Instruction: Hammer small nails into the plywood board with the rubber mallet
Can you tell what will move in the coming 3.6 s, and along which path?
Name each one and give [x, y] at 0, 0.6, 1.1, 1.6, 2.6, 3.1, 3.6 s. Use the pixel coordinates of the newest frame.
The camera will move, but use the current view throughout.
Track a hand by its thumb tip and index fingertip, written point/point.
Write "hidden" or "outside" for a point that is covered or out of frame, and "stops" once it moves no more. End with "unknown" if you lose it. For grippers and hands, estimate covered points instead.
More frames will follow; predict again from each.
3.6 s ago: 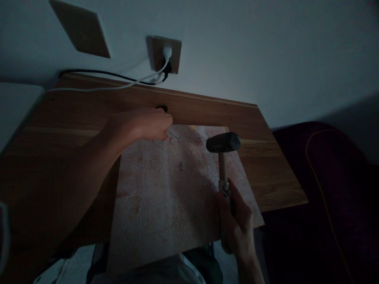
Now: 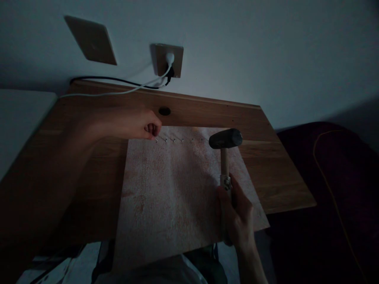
rubber mallet with wooden handle: hidden [225, 173] [225, 172] [225, 172] [225, 172] [173, 168] [179, 171]
left hand: [154, 137]/[153, 140] [155, 138]/[154, 142] [162, 140]/[154, 141] [164, 142]/[152, 143] [158, 141]/[152, 143] unknown

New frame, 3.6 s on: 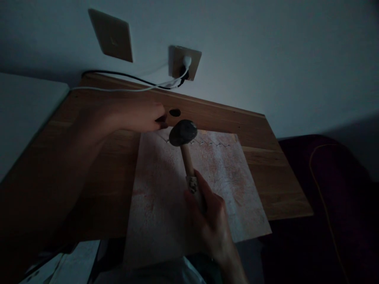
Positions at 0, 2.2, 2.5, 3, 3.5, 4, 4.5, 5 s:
rubber mallet with wooden handle: [190, 173] [209, 190] stops
left hand: [167, 126]/[159, 130] [170, 133]/[166, 133] [169, 140]/[171, 137] [171, 143]/[176, 145] [178, 141]/[180, 144] [176, 140]/[179, 145] [175, 141]/[178, 145] [174, 140]/[175, 144]

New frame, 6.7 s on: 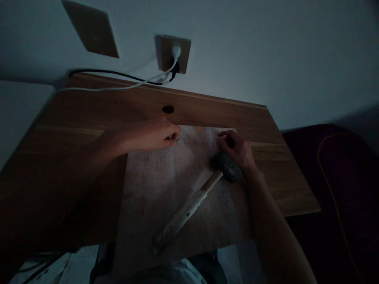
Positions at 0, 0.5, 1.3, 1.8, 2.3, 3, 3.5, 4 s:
bunch of small nails: [171, 137] [168, 130] [159, 137] hidden hidden [178, 154] stops
left hand: [174, 141]/[172, 144] [171, 133]/[173, 136] [156, 140]/[160, 145] unknown
right hand: [219, 140]/[217, 138] [218, 142]/[216, 142] [214, 142]/[215, 140] [214, 141]/[215, 141] [216, 143]/[214, 141] [219, 142]/[215, 140] [200, 157]/[197, 160] [200, 149]/[194, 147]

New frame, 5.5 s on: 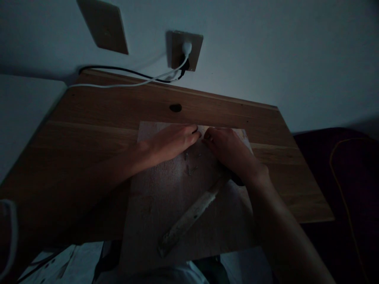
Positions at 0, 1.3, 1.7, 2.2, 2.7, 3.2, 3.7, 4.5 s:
left hand: [190, 138]/[191, 143] [193, 137]/[194, 141] [197, 139]/[192, 142] [198, 148]/[197, 150] [191, 160]/[194, 167] [190, 156]/[197, 158] [194, 150]/[196, 152] [133, 203]/[142, 188]
right hand: [208, 138]/[204, 144] [210, 138]/[201, 140] [206, 152]/[200, 156] [209, 159]/[200, 156] [229, 173]/[223, 169] [218, 198]/[212, 192] [247, 196]/[248, 190] [235, 194]/[236, 185]

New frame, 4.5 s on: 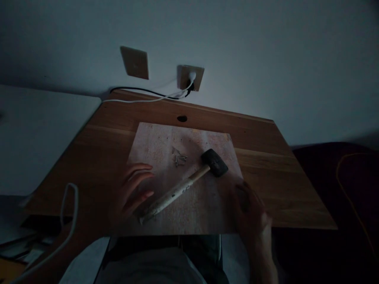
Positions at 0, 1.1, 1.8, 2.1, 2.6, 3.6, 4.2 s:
rubber mallet with wooden handle: [193, 179] [137, 161] [178, 179] [195, 190] [195, 190] [191, 188] [232, 230]
plywood board: [181, 176] [141, 162] [172, 175] [184, 185] stops
bunch of small nails: [177, 158] [123, 131] [154, 142] [170, 151] stops
left hand: [147, 188]/[154, 177] [74, 159]/[75, 154] [113, 174]/[112, 166] [128, 176]/[127, 168] [123, 170]/[123, 164] [159, 170]/[160, 155] [158, 187]/[156, 163]
right hand: [232, 191]/[234, 185] [197, 192]/[195, 181] [238, 194]/[238, 185] [259, 204]/[258, 196] unknown

